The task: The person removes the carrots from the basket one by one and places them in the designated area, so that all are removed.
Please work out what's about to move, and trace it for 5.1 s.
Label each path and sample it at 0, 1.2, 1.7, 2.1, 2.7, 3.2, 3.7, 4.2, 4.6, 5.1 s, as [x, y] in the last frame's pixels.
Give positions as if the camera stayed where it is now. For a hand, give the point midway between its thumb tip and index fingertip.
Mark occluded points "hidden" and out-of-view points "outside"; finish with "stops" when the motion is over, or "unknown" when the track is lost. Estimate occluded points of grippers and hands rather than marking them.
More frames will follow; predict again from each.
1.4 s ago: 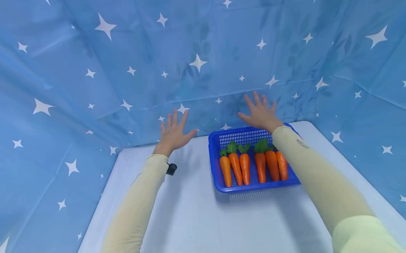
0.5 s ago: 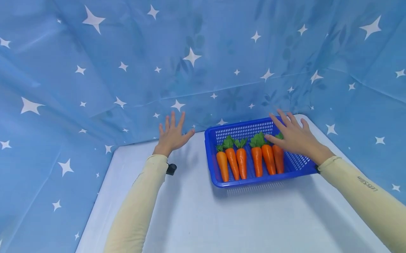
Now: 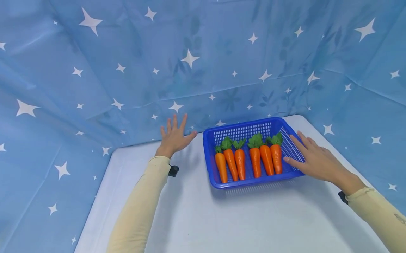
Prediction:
light orange toy carrot: [221, 164] [221, 164] [221, 164] [221, 164] [223, 165] [225, 165] [229, 165] [230, 164] [232, 161] [231, 157]
left hand: [193, 123] [225, 125] [233, 135] [234, 139] [234, 148] [236, 155] [236, 155] [234, 154] [236, 150] [236, 147]

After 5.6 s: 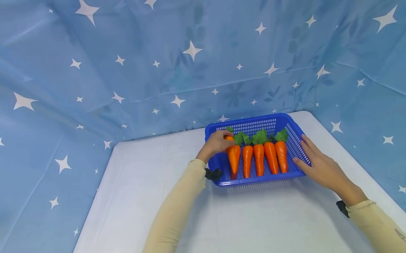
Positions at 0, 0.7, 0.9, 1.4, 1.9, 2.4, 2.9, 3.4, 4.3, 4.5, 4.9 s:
light orange toy carrot: [232, 151] [224, 148] [223, 147] [219, 146] [214, 145] [207, 147] [200, 149] [196, 153] [197, 162] [198, 164] [200, 166]
left hand: [237, 139] [229, 136] [227, 135] [223, 134] [217, 133] [211, 134] [203, 138] [200, 143] [203, 153] stops

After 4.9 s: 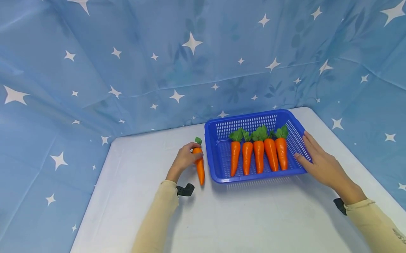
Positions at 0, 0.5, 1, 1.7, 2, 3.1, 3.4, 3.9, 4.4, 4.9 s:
left hand: [205, 151] [206, 154] [206, 154] [202, 142] [196, 132] [203, 113] [208, 113] [217, 110] [224, 109] [230, 111]

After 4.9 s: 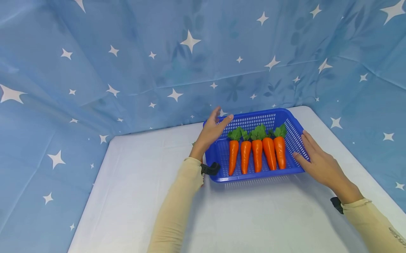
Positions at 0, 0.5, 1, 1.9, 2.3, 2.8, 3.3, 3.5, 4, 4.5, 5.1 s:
left hand: [229, 110] [234, 114] [238, 117] [241, 122] [243, 127] [244, 132] [244, 139] [243, 141] stops

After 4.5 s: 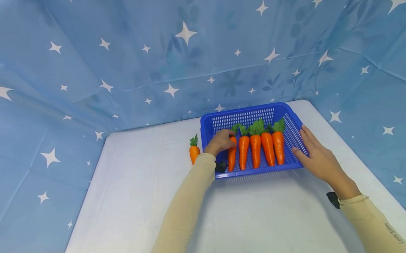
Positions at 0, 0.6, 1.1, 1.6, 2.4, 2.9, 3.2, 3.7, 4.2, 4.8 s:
orange toy carrot with broad leaves: [232, 150] [232, 148] [234, 146] [235, 142] [230, 138] [225, 137] [220, 138] [211, 139] [202, 140] [192, 144]
left hand: [239, 140] [240, 138] [240, 135] [241, 131] [236, 125] [229, 124] [224, 125] [214, 125] [205, 127] [196, 131]

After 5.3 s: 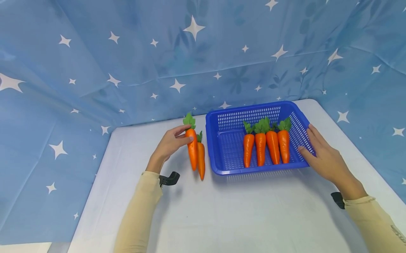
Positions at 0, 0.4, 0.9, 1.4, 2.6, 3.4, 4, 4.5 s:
orange toy carrot with broad leaves: [192, 144] [190, 148] [188, 155] [189, 159] stops
left hand: [195, 132] [192, 137] [191, 145] [192, 149] [195, 149] [196, 136] [193, 122] [198, 114]

